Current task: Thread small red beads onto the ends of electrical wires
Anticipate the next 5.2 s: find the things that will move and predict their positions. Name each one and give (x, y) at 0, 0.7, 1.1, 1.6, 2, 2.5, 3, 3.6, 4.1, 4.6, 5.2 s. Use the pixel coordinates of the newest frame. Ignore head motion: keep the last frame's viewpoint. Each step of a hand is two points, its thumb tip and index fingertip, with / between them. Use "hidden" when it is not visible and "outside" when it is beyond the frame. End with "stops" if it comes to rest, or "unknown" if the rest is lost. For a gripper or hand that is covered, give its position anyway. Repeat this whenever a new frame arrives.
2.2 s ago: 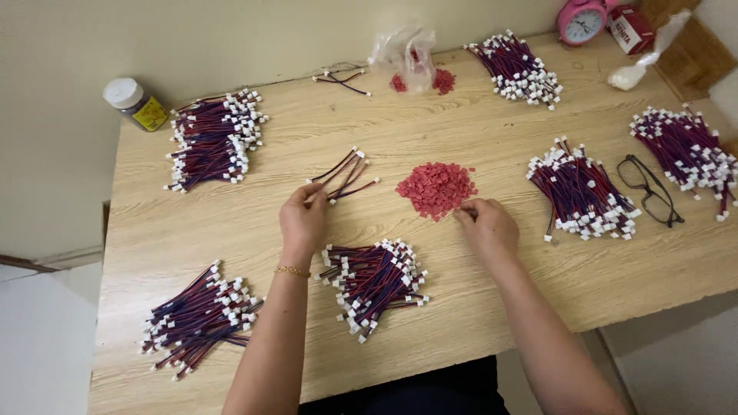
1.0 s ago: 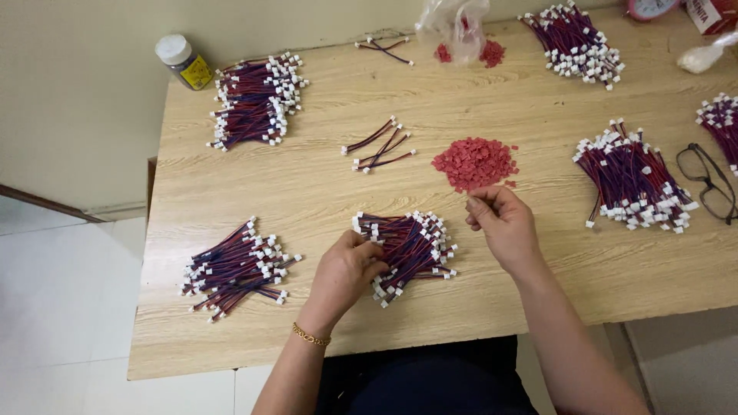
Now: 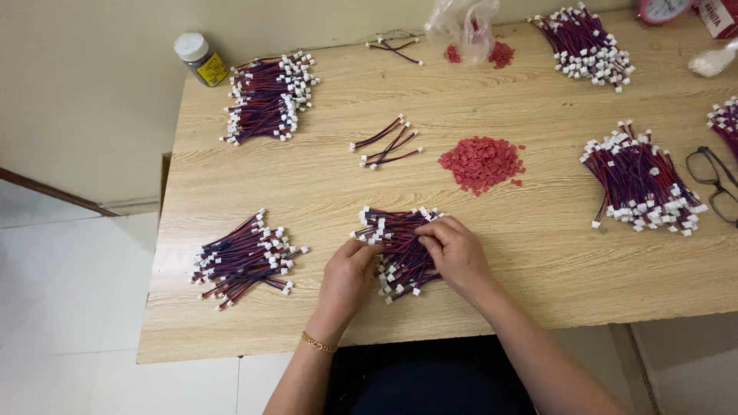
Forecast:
red and blue wire with white connectors: (398, 241) (394, 211) (389, 218) (395, 223) (402, 229) (406, 235) (384, 173) (398, 155) stops
small red bead: hidden (415, 217) (387, 221) hidden hidden hidden hidden hidden hidden hidden hidden
left hand: (378, 258)/(383, 250) (374, 222)/(377, 205) (377, 219)/(383, 223) (386, 221)/(387, 219) (388, 225)/(384, 217) (397, 236)/(394, 220) (358, 173)/(351, 165) (360, 213)/(354, 200) (385, 232)/(384, 219) (388, 211)/(392, 208) (386, 211)/(388, 202)
right hand: (423, 238)/(417, 233) (416, 222)/(414, 212) (391, 226)/(391, 217) (395, 230)/(390, 222) (398, 236)/(391, 224) (403, 246)/(402, 239) (455, 195)/(453, 181) (481, 188)/(487, 189) (479, 203)/(482, 191) (456, 201)/(456, 193) (438, 215)/(435, 201)

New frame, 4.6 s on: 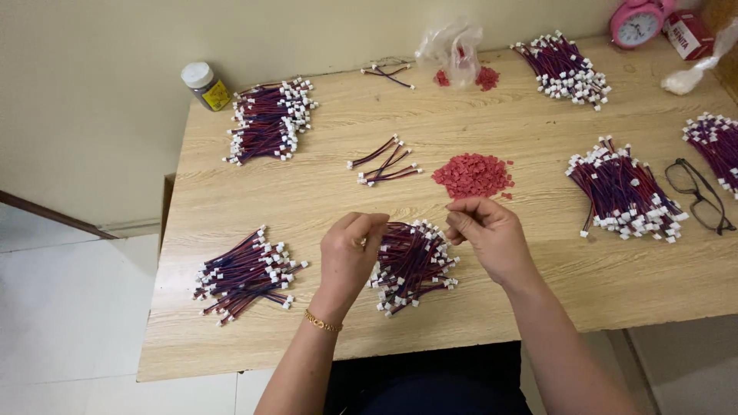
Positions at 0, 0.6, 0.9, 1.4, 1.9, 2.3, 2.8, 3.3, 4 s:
red and blue wire with white connectors: (392, 224) (400, 223) (400, 223) (443, 228) (422, 236) (418, 240) (418, 237) (417, 237) (396, 177)
left hand: (385, 225)/(389, 222) (382, 224)/(384, 216) (385, 224)/(390, 217) (398, 230)/(401, 221) (400, 237)/(395, 221) (398, 240)/(395, 223) (395, 236)/(389, 214) (405, 244)/(404, 221) (361, 194)/(361, 178)
right hand: (449, 214)/(449, 207) (432, 228)/(429, 214) (432, 227)/(428, 218) (418, 235)/(410, 223) (406, 240)/(404, 232) (402, 243)/(399, 232) (401, 239)/(394, 228) (402, 243)/(403, 236) (500, 194)/(506, 190)

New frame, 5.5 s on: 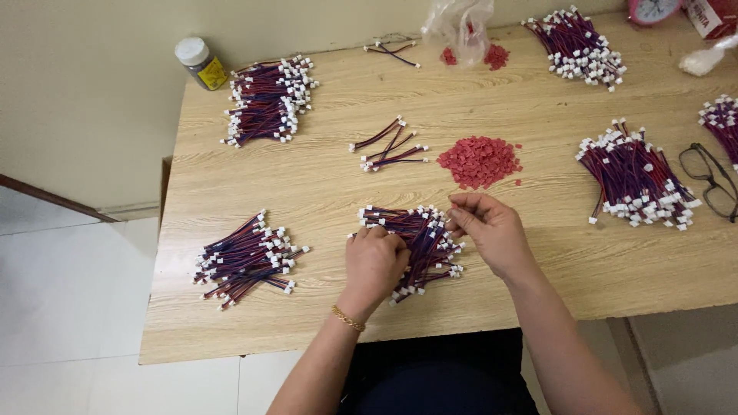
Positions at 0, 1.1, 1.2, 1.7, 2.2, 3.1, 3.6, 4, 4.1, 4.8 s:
red and blue wire with white connectors: hidden (404, 215) (404, 216) (399, 215) (394, 216) (396, 214) (398, 216) (403, 225) (401, 224) (394, 157)
left hand: (406, 251)/(400, 249) (389, 226)/(394, 216) (390, 227)/(394, 217) (389, 224)/(390, 216) (387, 222)/(382, 210) (389, 225)/(384, 207) (394, 227)/(389, 206) (404, 237)/(403, 213) (402, 235)/(400, 212) (358, 181)/(356, 166)
right hand: (452, 210)/(450, 200) (425, 222)/(422, 215) (424, 224)/(420, 217) (410, 226)/(407, 217) (393, 227)/(392, 220) (395, 233)/(393, 221) (403, 239)/(394, 231) (403, 242)/(402, 234) (400, 240)/(400, 231) (509, 181)/(519, 180)

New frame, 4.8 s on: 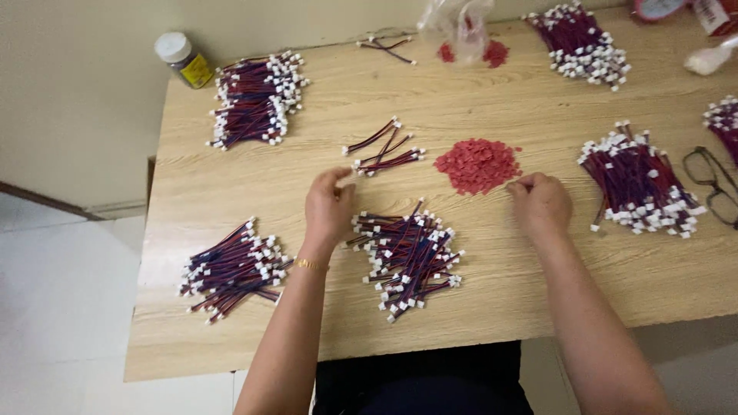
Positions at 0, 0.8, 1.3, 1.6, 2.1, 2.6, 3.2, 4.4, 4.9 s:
red and blue wire with white connectors: hidden hidden (412, 222) (396, 227) (400, 239) (406, 253) (404, 255) (378, 152) (378, 152)
left hand: (352, 188)/(350, 172) (395, 251)/(387, 238) (384, 236)/(380, 222) (397, 236)/(387, 219) (391, 237)/(391, 223) (394, 246)/(388, 230) (403, 261)/(399, 237) (379, 243)/(375, 230) (387, 232)/(387, 224)
right hand: (510, 186)/(520, 186) (485, 206)/(482, 194) (462, 210)/(462, 203) (413, 237)/(413, 219) (402, 245)/(402, 234) (398, 261)/(393, 250) (399, 268)/(399, 258) (493, 192)/(497, 191) (462, 218)/(465, 196)

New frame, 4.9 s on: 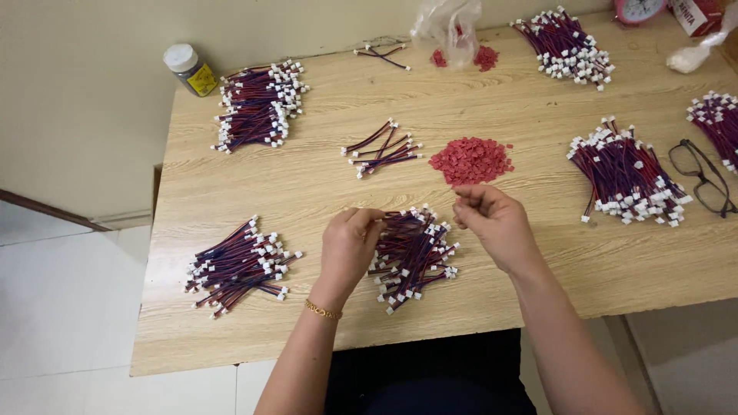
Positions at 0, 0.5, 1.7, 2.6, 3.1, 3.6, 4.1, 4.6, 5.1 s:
red and blue wire with white connectors: (394, 214) (406, 214) (432, 214) (413, 232) (408, 243) (406, 204) (384, 173) stops
left hand: (383, 226)/(383, 219) (398, 227)/(392, 214) (397, 219)/(391, 204) (398, 233)/(393, 209) (403, 252)/(400, 217) (389, 209)/(387, 187) (356, 187)/(352, 170) (354, 218)/(353, 205) (340, 234)/(338, 226)
right hand: (454, 210)/(457, 190) (438, 212)/(437, 205) (412, 229)/(413, 211) (405, 236)/(396, 229) (404, 249)/(396, 242) (432, 206)/(431, 197) (451, 190)/(454, 184) (462, 191)/(463, 186) (424, 209)/(426, 194)

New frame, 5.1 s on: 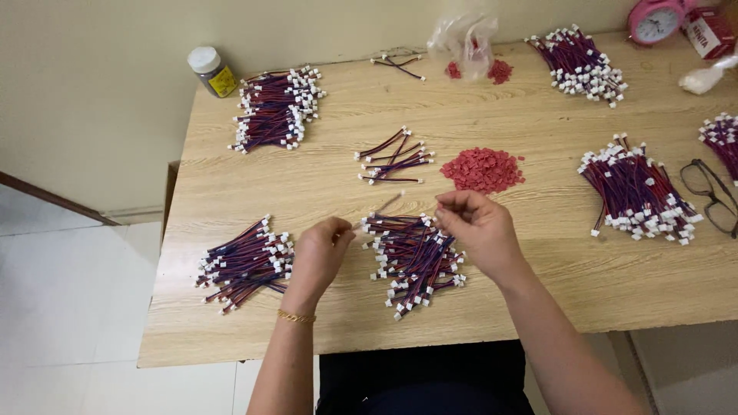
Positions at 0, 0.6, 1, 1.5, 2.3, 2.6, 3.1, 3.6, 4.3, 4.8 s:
red and blue wire with white connectors: (378, 211) (405, 233) (411, 240) (420, 243) (423, 238) (405, 185) (393, 160) stops
red and blue wire with white connectors: hidden hidden hidden hidden hidden hidden hidden (395, 218) (397, 214) (414, 226)
left hand: (352, 236)/(349, 228) (395, 237)/(392, 222) (400, 241)/(395, 226) (405, 244)/(401, 219) (415, 255)/(420, 231) (394, 183)/(394, 170) (377, 211)/(380, 201) (371, 230)/(371, 222) (390, 219)/(385, 205) (399, 225)/(397, 211)
right hand: (437, 215)/(439, 200) (401, 237)/(397, 231) (406, 242)/(399, 236) (412, 244)/(401, 241) (410, 248)/(410, 244) (461, 199)/(460, 189) (464, 193)/(470, 195) (470, 205)/(468, 197) (410, 222)/(406, 213) (408, 231)/(402, 223)

